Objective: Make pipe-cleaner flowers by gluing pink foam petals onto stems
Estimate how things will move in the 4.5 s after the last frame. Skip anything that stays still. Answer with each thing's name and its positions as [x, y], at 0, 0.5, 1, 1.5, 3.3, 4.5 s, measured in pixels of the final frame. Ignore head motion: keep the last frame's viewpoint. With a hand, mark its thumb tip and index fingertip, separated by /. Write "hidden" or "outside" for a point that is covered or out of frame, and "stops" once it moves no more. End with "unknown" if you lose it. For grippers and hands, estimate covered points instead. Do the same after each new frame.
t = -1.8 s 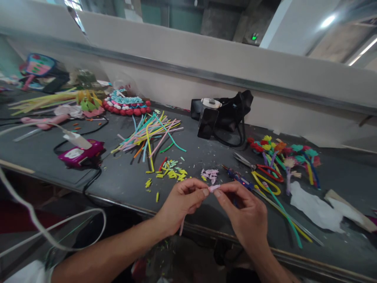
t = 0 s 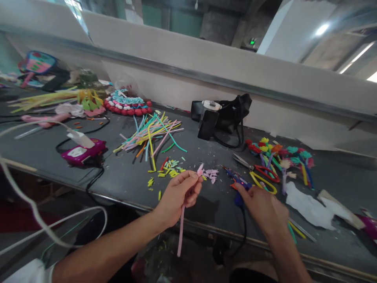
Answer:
blue hot glue gun: [240, 182] [253, 175] [264, 179] [258, 187] hidden [245, 179]
right hand: [236, 185]/[248, 202] [249, 184]/[249, 187] [262, 184]/[255, 177] [246, 201]/[243, 196] unknown

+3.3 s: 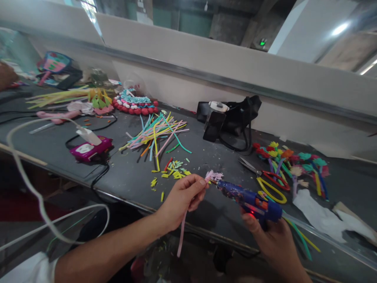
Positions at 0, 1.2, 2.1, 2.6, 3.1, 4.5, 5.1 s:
pink pipe-cleaner flower stem: [185, 213] [184, 210] [183, 212] [183, 213] [187, 212] [194, 214] [193, 216]
blue hot glue gun: hidden [254, 186] [240, 181] stops
small pink petal: hidden hidden hidden hidden [218, 179] [216, 187] [222, 188]
left hand: [207, 180]/[207, 189] [206, 178]/[204, 186] [205, 179]/[203, 187] [206, 180]/[204, 187] [209, 180]/[208, 187] [217, 183]/[210, 191] [221, 189]/[215, 196]

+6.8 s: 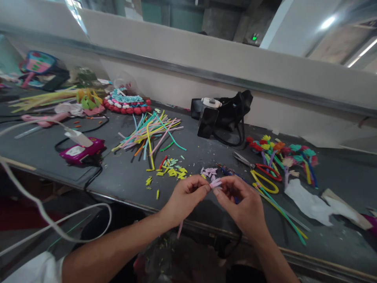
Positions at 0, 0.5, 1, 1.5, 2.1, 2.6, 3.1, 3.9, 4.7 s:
pink pipe-cleaner flower stem: [185, 212] [185, 212] [186, 210] [187, 212] [188, 211] [187, 210] [179, 199] [178, 206] [181, 203]
blue hot glue gun: [230, 174] [230, 174] [230, 174] [230, 174] [230, 174] [230, 174] [230, 174] [230, 174] [241, 177]
left hand: [212, 186]/[209, 193] [212, 187]/[210, 194] [210, 181]/[206, 187] [211, 181]/[210, 190] [209, 180]/[207, 186] [207, 178]/[205, 184] [194, 165]/[194, 169] [199, 172]/[200, 178] [199, 172]/[196, 176]
right hand: [217, 190]/[218, 187] [220, 188]/[221, 184] [233, 185]/[234, 177] [216, 187]/[216, 183] [221, 190]/[219, 192] [222, 195]/[217, 185] [245, 179]/[242, 194] [226, 178]/[225, 184] [238, 184]/[242, 193]

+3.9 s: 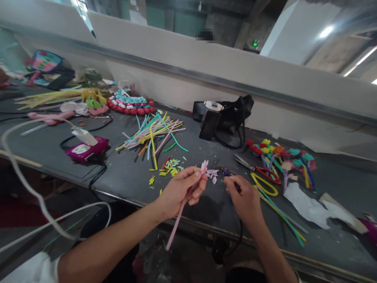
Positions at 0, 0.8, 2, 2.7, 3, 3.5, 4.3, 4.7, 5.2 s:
blue hot glue gun: [233, 178] [242, 178] [246, 186] [243, 187] [243, 187] [243, 186] [252, 173] [243, 176] [239, 170]
right hand: [228, 179]/[227, 185] [239, 185]/[243, 194] [236, 199]/[231, 198] [235, 200]/[233, 197] [235, 198]/[233, 195] [236, 198]/[234, 194] [243, 183]/[245, 193] [236, 181]/[241, 190] [216, 176]/[218, 181]

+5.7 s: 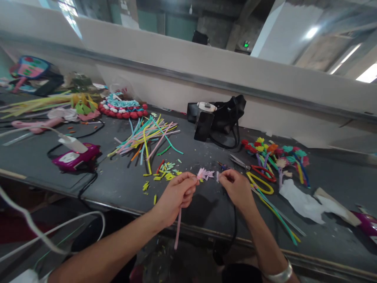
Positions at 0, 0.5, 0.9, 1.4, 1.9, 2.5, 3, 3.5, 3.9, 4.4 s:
small pink petal: [217, 178] [211, 179] [210, 179] [210, 192] stops
left hand: [199, 179]/[196, 185] [202, 178]/[198, 183] [201, 178]/[198, 183] [202, 178]/[198, 183] [204, 182]/[200, 187] stops
right hand: [219, 175]/[219, 180] [212, 178]/[210, 175] [211, 179]/[209, 179] [212, 179]/[211, 180] [210, 182]/[210, 182] [210, 183]/[210, 185] [210, 182]/[209, 184] [218, 178]/[213, 179] [211, 183]/[210, 181] [213, 183]/[212, 187]

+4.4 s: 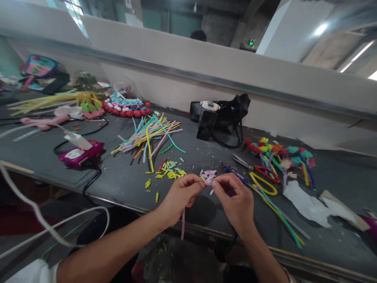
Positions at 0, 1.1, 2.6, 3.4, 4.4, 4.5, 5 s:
left hand: [208, 183]/[203, 187] [204, 175]/[201, 182] [202, 175]/[198, 181] [207, 180]/[205, 187] [212, 187]/[210, 193] [212, 188]/[210, 193] [213, 191]/[211, 193]
right hand: [215, 181]/[214, 186] [245, 178]/[244, 192] [235, 187]/[243, 197] [230, 187]/[229, 185] [219, 191]/[217, 194] [219, 190]/[218, 195] [222, 192]/[221, 193]

